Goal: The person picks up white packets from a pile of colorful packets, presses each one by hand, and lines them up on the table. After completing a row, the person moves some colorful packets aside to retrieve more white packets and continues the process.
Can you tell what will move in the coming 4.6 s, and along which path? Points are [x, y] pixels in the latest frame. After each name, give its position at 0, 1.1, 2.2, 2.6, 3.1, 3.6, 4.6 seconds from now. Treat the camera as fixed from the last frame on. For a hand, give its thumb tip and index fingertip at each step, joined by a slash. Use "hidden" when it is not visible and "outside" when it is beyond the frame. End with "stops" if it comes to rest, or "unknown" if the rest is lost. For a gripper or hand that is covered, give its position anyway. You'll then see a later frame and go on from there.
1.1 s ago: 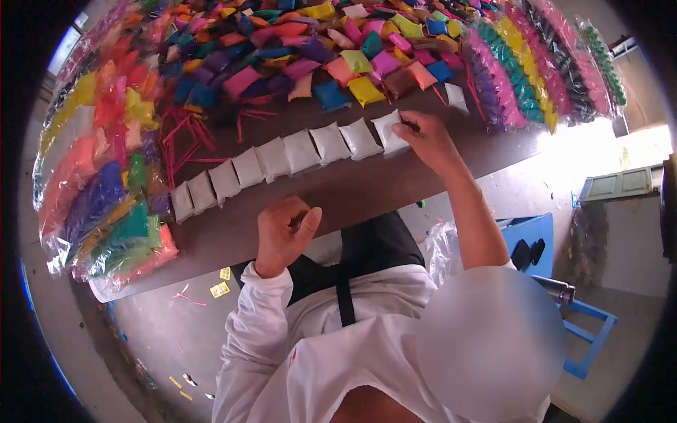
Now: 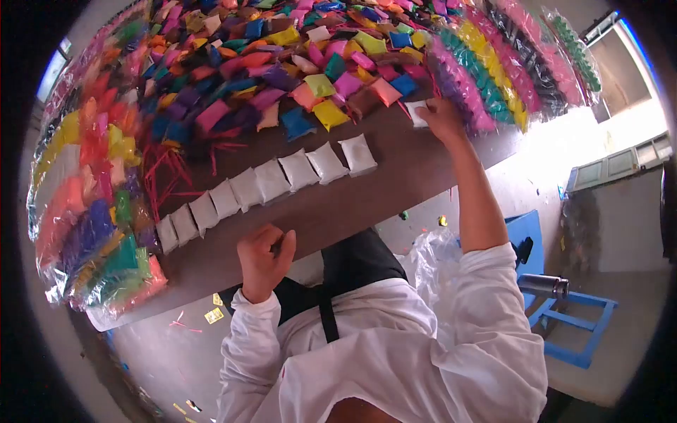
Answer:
white packet: [418, 113] [285, 225] [325, 199] [384, 148] [350, 153] [379, 151] [379, 151]
white packet: [327, 164] [327, 164] [327, 164] [327, 164] [327, 164] [305, 174] [317, 171]
white packet: [298, 170] [298, 170] [298, 170] [298, 170] [298, 170] [281, 163] [276, 169]
right hand: [417, 109]/[424, 103] [293, 229]/[293, 227] [327, 204]/[334, 193] [388, 146]/[395, 134] [352, 162]/[346, 138] [300, 168]/[286, 144] [243, 205]/[236, 178]

